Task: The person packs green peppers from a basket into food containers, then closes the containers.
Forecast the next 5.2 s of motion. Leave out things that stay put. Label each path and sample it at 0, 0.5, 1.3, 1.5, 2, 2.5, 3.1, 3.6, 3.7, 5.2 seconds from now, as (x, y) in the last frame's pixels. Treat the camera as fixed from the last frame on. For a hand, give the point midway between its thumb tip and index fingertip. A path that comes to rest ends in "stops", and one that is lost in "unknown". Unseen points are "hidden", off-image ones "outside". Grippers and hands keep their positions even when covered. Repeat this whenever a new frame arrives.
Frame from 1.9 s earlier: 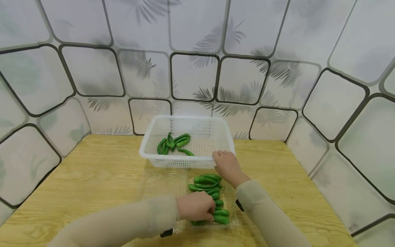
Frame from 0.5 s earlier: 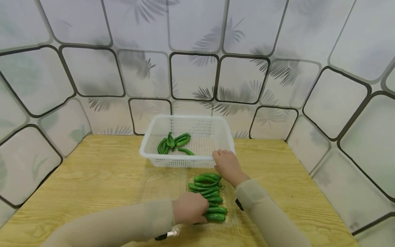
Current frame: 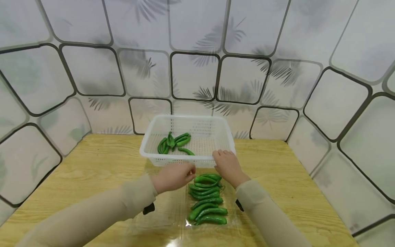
long green pepper: hidden hidden hidden hidden hidden (177, 159) (179, 151) (181, 145) (182, 145) (206, 169)
left hand: (194, 176) (182, 152) (186, 155) (184, 156) (178, 159) (179, 157) (179, 149) (181, 145) (182, 145) (205, 170)

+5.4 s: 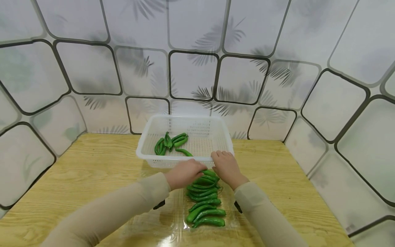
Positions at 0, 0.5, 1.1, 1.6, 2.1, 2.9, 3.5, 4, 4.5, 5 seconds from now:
left hand: (205, 174) (206, 177) (203, 175) (201, 176) (200, 176) (187, 150) (188, 150) (188, 151) (188, 159) (182, 157)

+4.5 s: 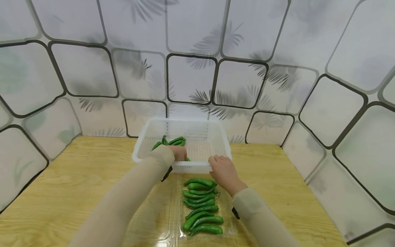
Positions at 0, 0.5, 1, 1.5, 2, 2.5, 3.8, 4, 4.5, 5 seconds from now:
light green pepper: (188, 159) (186, 159) (182, 156) (180, 150) (179, 147) (181, 149) (201, 172) (202, 177) (205, 184) (203, 186)
left hand: (186, 163) (179, 161) (176, 161) (175, 153) (175, 149) (176, 150) (195, 172) (197, 177) (200, 183) (199, 186)

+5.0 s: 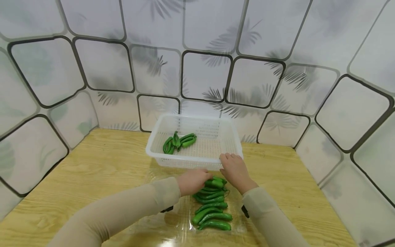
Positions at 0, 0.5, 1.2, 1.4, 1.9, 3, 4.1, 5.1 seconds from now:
left hand: (209, 183) (208, 182) (200, 162) (191, 150) (176, 145) (170, 153) (171, 150) (169, 147)

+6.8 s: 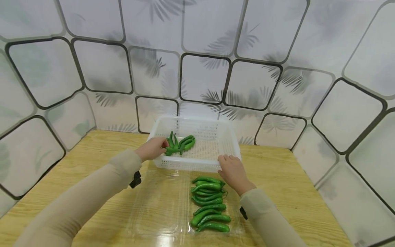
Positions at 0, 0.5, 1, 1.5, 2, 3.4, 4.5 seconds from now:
slender green pepper: (173, 150) (177, 149) (185, 153) (192, 160) (201, 174) (212, 192) (208, 192)
left hand: (167, 149) (170, 149) (174, 154) (179, 160) (188, 174) (198, 193) (191, 156)

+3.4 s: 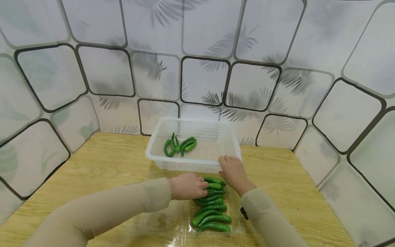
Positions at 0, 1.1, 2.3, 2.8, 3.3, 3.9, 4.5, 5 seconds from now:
short green pepper: (172, 149) (172, 149) (172, 149) (172, 146) (174, 147) (187, 136) (202, 156) (210, 174)
left hand: (198, 193) (191, 156) (173, 155) (173, 157) (172, 152) (183, 140) (197, 159) (203, 176)

